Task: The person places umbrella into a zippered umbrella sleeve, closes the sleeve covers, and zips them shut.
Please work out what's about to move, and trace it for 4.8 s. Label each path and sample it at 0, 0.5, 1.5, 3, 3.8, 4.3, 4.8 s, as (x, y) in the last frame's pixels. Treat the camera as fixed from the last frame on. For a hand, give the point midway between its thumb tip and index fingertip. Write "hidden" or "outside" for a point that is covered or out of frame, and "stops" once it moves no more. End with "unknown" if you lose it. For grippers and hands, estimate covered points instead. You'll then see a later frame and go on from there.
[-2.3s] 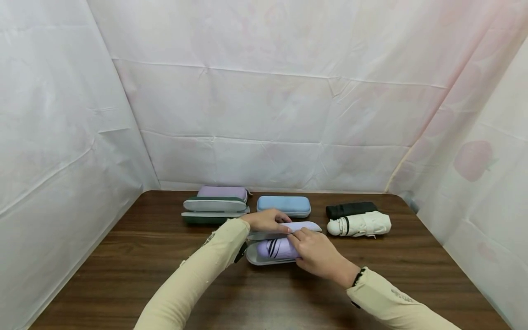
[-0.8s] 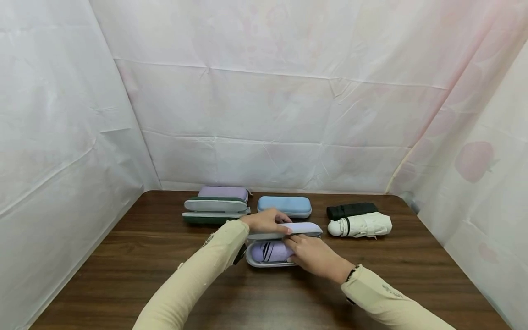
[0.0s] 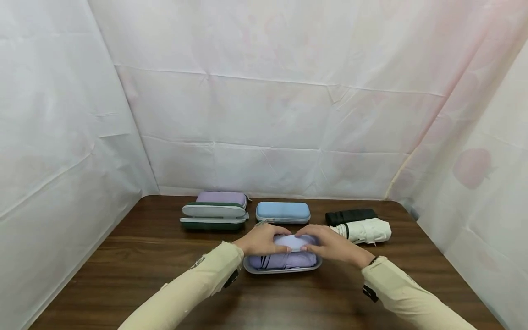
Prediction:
left hand: (291, 245) (290, 253) (266, 241) (247, 252) (241, 254) (238, 256) (235, 260)
right hand: (297, 245) (297, 252) (295, 257) (287, 256) stops

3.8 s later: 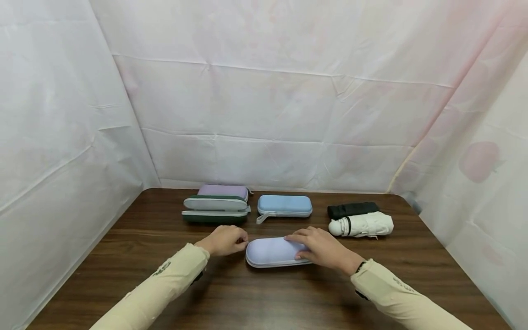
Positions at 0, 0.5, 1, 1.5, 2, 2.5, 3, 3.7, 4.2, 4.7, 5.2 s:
lavender zippered umbrella case: (281, 252) (282, 251) (282, 248) (284, 248) (284, 249) (284, 250) (287, 251) (283, 258) (279, 264) (275, 264) (274, 264)
left hand: (243, 248) (240, 250) (237, 254) (242, 256) (246, 256) (254, 258) (259, 258) (254, 258) (255, 260) stops
right hand: (289, 250) (289, 248) (288, 246) (288, 245) (286, 248) (285, 249) (288, 242) (279, 252) (281, 263) stops

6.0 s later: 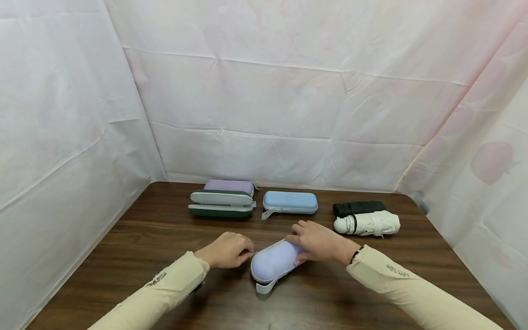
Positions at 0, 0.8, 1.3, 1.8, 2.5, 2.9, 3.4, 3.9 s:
lavender zippered umbrella case: (280, 257) (284, 252) (285, 251) (287, 250) (287, 250) (288, 249) stops
left hand: (248, 258) (241, 257) (241, 260) (245, 265) (248, 268) (258, 270) (259, 270) (256, 254)
right hand: (288, 254) (292, 251) (293, 251) (294, 249) (293, 250) (294, 249) (293, 249) (307, 252)

